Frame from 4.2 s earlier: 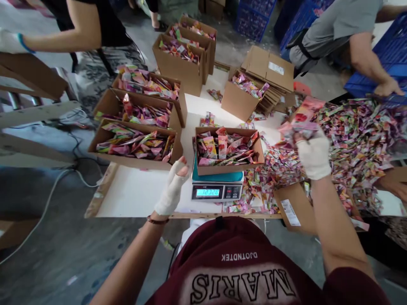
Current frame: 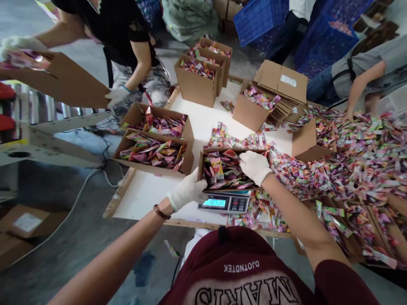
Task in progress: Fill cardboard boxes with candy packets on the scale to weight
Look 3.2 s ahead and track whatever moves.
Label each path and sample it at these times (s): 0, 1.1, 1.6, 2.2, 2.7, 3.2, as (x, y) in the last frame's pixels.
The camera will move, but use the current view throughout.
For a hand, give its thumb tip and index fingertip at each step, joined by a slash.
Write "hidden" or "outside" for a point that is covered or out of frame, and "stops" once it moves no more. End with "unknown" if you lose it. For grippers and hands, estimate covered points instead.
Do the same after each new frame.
open cardboard box of candy packets: (233, 170) (138, 200) (147, 170) (155, 145) stops
labelled cardboard box of candy packets: (328, 229) (328, 229) (318, 221) (310, 214) (240, 167) (243, 167)
left hand: (209, 184)/(208, 177) (141, 203)/(147, 204) unknown

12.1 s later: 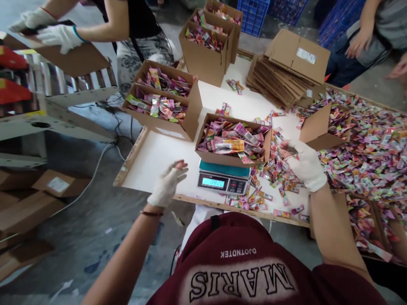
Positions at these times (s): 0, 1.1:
left hand: (185, 165)/(185, 163) (187, 129)/(186, 124)
right hand: (280, 152)/(278, 146) (306, 165)/(301, 156)

